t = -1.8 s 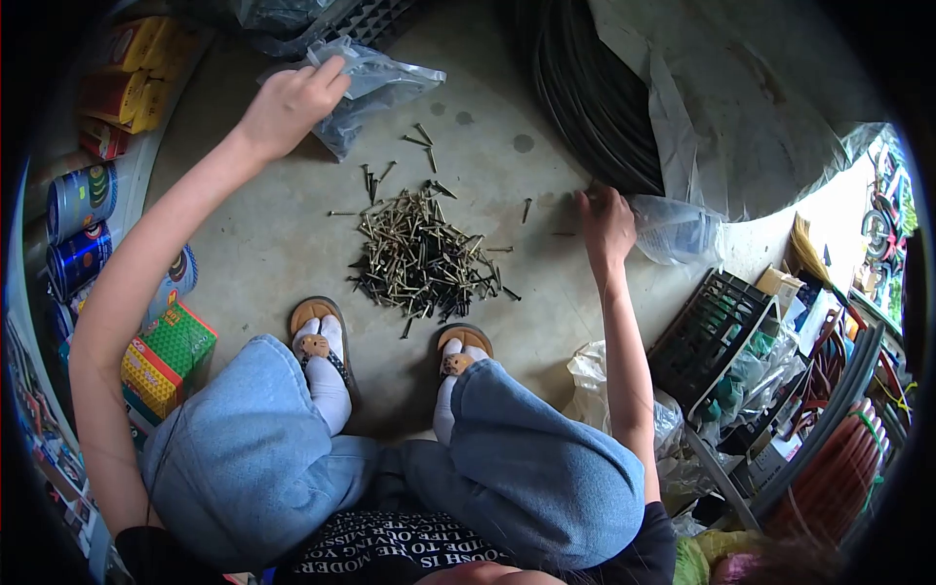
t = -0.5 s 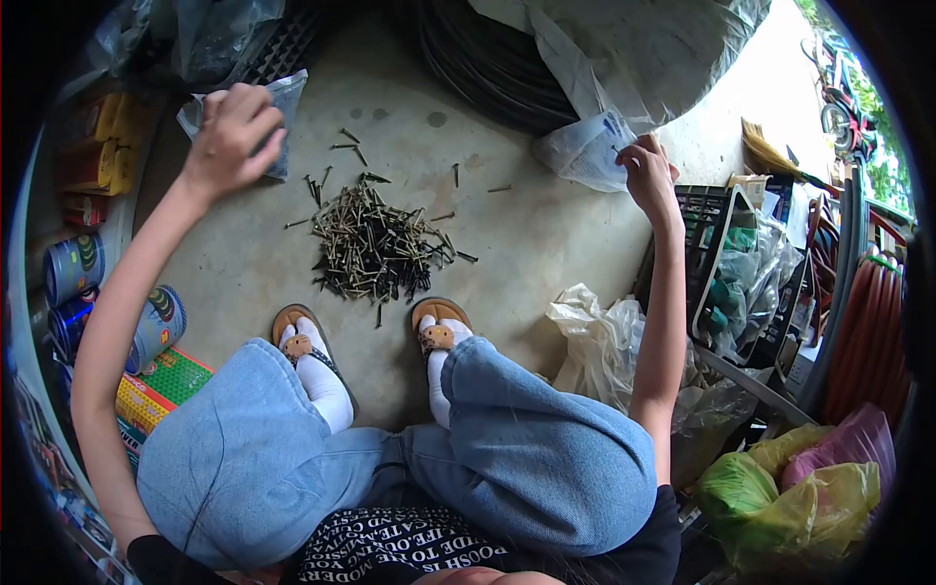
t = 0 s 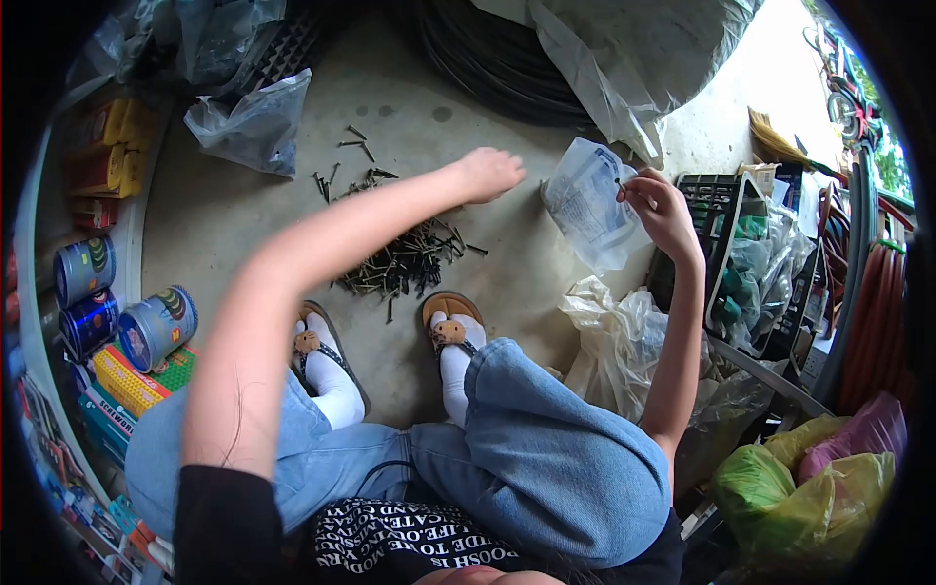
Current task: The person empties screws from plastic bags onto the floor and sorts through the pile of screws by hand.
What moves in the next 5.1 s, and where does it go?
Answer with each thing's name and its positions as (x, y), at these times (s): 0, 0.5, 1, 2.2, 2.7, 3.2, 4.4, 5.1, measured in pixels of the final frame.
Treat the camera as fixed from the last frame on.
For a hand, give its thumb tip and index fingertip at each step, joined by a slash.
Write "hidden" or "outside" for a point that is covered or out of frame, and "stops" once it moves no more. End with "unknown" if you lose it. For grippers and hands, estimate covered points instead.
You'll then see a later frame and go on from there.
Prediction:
whitish plastic bag of brass screws: (591, 202) (594, 208) (576, 224) (592, 219) (575, 221) (538, 136) (532, 122) (532, 122)
pile of black and brass screws: (395, 254) (395, 254) (395, 254) (395, 254) (395, 254) (395, 254) (378, 236) (373, 240)
left hand: (497, 191)/(502, 182) (430, 196)/(437, 177) (416, 168)/(411, 160) (559, 206)/(573, 202) (539, 199)/(556, 192) (513, 94)/(527, 84) (362, 256)/(353, 243) (360, 237)/(358, 230)
right hand: (630, 194)/(625, 195) (630, 209)/(625, 210) (611, 221)/(604, 224) (628, 197)/(622, 199) (581, 192)/(589, 188) (537, 81)/(519, 65) (404, 224)/(413, 212) (428, 240)/(428, 223)

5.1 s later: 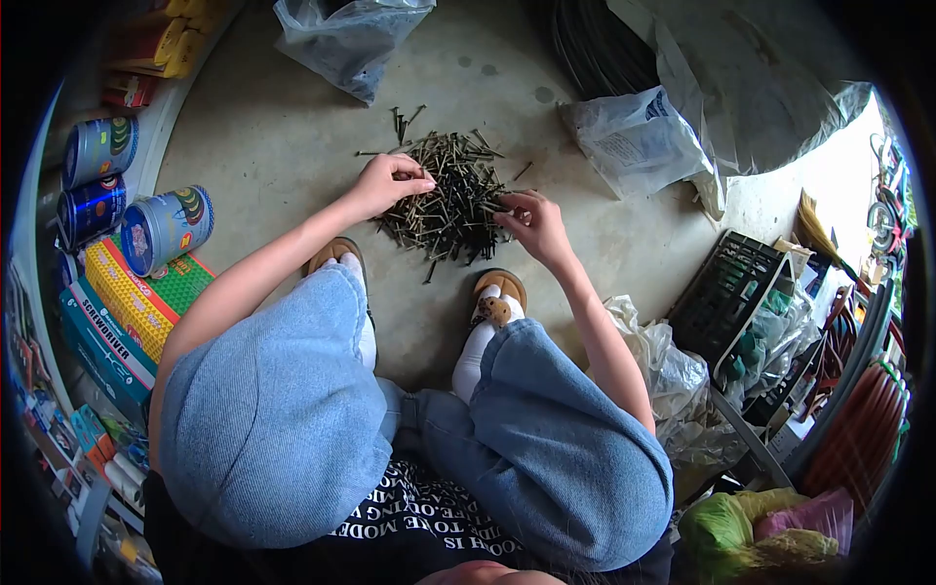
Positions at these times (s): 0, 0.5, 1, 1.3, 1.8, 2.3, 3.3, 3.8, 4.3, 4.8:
left hand: (430, 190)/(428, 182) (411, 149)/(386, 129) (443, 208)/(424, 182) (440, 220)/(436, 184) (417, 196)/(426, 168) (480, 158)/(494, 172) (486, 259)/(495, 227) (491, 254)/(497, 231) (432, 114)/(435, 147) (386, 135)/(393, 116)
right hand: (498, 215)/(502, 198) (511, 213)/(520, 199) (456, 227)/(499, 194) (462, 221)/(490, 195) (535, 254)/(538, 247) (472, 223)/(499, 185) (504, 234)/(540, 341) (492, 240)/(531, 340) (602, 133)/(600, 142) (520, 160)/(517, 157)

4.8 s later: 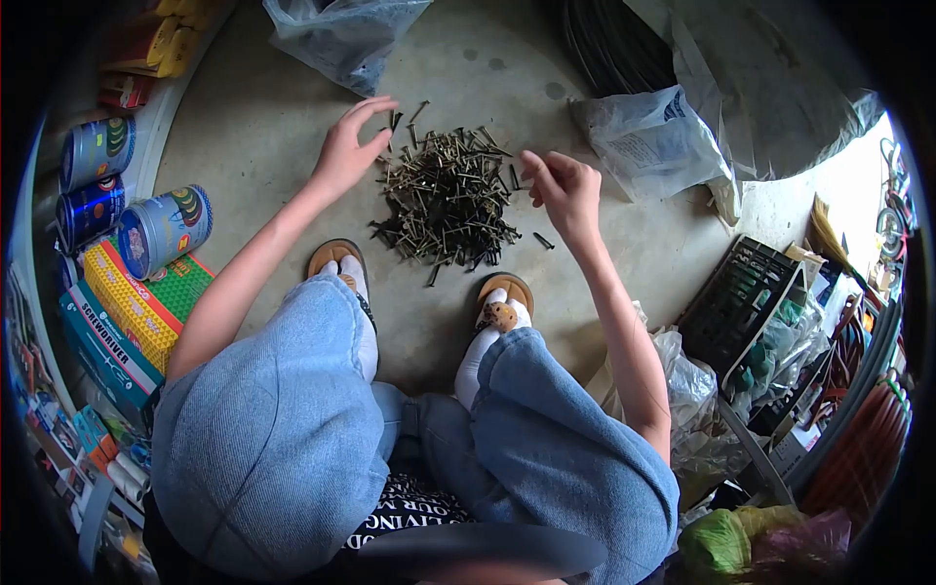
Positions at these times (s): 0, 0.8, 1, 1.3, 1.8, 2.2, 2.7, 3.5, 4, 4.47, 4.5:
whitish plastic bag of brass screws: (649, 140) (649, 140) (649, 140) (649, 140) (649, 140) (649, 140) (649, 140) (649, 140) (648, 153) (668, 207) (668, 207)
black screw: hidden hidden hidden hidden hidden hidden hidden (400, 68) (301, 14) hidden hidden
left hand: (387, 134)/(394, 114) (281, 154)/(289, 141) (348, 146)/(341, 137) (393, 130)/(391, 116) (397, 122)/(400, 108) (395, 136)/(405, 118) (432, 210)/(457, 198) (379, 71)/(377, 62) (287, 20)/(284, 9) (232, 20)/(238, 13) (228, 17)/(237, 11)
right hand: (529, 162)/(526, 158) (559, 119)/(544, 101) (529, 107)/(529, 103) (577, 194)/(574, 191) (527, 184)/(532, 183) (518, 200)/(529, 195) (471, 212)/(481, 194) (520, 170)/(514, 173) (679, 127)/(674, 120) (634, 68)/(636, 48) (615, 55)/(614, 36)

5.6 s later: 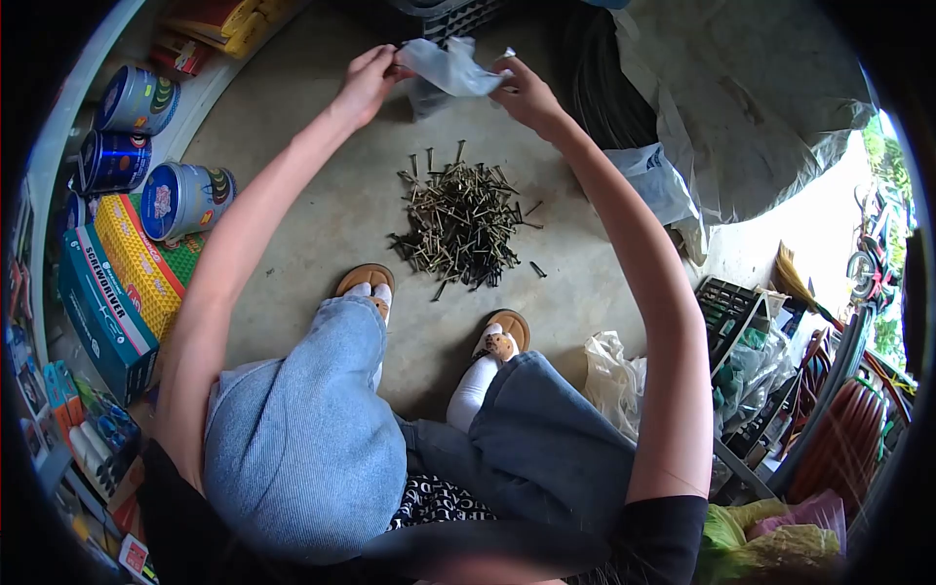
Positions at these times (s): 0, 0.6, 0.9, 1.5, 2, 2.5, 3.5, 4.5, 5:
clear plastic bag of black screws: (446, 73) (484, 107) (484, 93) (504, 83) (457, 92) (481, 82) (480, 81) (489, 84) (488, 79)
left hand: (389, 45)/(401, 53) (457, 90)/(454, 87) (461, 125)/(461, 122) (490, 87)/(493, 84) (459, 124)/(463, 119) (463, 88)/(460, 84) (459, 111)/(462, 110) (458, 77)/(456, 68) (456, 87)/(453, 75)
right hand: (489, 92)/(488, 69) (496, 112)/(494, 87) (536, 88)/(535, 83) (518, 97)/(521, 88) (456, 78)/(450, 60) (495, 46)/(489, 45) (492, 33)/(501, 32) (523, 103)/(520, 84) (538, 67)/(526, 66)

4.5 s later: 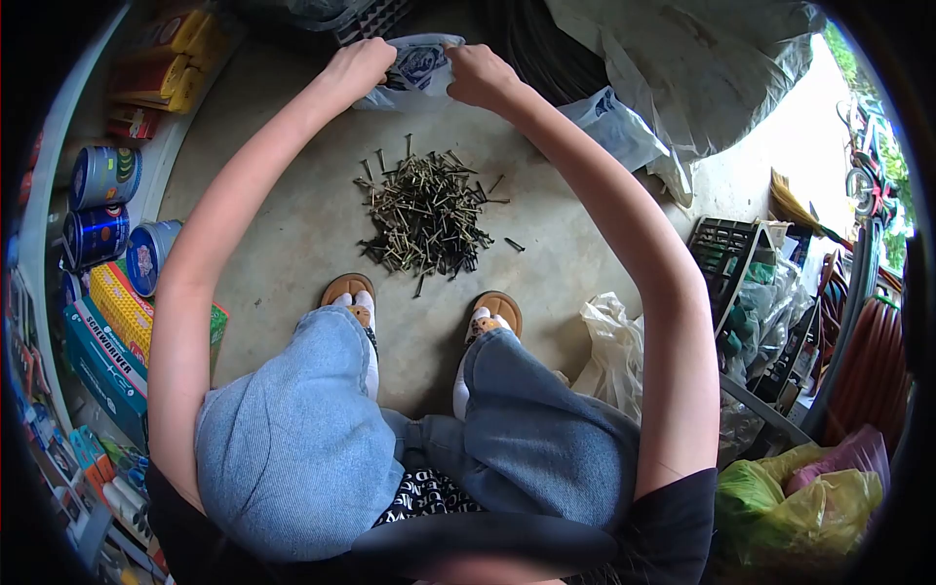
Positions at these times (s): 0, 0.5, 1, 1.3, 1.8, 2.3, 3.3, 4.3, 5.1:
left hand: (382, 75)/(378, 66) (378, 86)/(374, 75) (389, 188)/(391, 172) (408, 193)/(413, 179) (410, 180)/(408, 176) (414, 156)/(412, 150) (444, 148)/(449, 147) (399, 173)/(396, 171) (407, 190)/(407, 182)
right hand: (451, 82)/(445, 64) (451, 42)/(441, 45) (451, 132)/(452, 131) (434, 185)/(437, 181) (590, 93)/(589, 89) (623, 102)/(619, 94) (470, 160)/(459, 158) (601, 105)/(598, 96) (461, 212)/(459, 208)

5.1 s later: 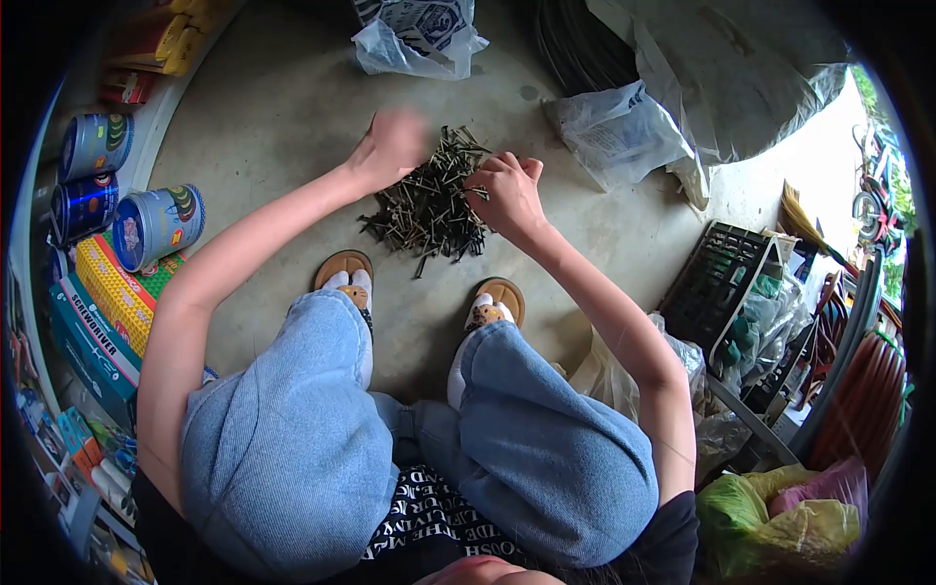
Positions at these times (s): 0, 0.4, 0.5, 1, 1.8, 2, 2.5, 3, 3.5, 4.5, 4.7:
black screw: hidden hidden hidden hidden hidden hidden (474, 138) (445, 45) hidden hidden hidden
left hand: (415, 165)/(416, 157) (410, 166)/(410, 158) (410, 166)/(411, 159) (411, 124)/(413, 114) (416, 159)/(415, 153) (412, 161)/(412, 154) (414, 161)/(410, 154) (398, 141)/(396, 135) (389, 148)/(385, 144) (412, 80)/(413, 67) (410, 152)/(413, 142)
right hand: (472, 194)/(470, 189) (479, 192)/(479, 193) (479, 192)/(479, 193) (482, 94)/(483, 95) (487, 168)/(488, 171) (473, 165)/(480, 168) (492, 146)/(495, 143) (461, 53)/(468, 46) (467, 141)/(469, 139) (486, 76)/(490, 68) (489, 140)/(490, 141)

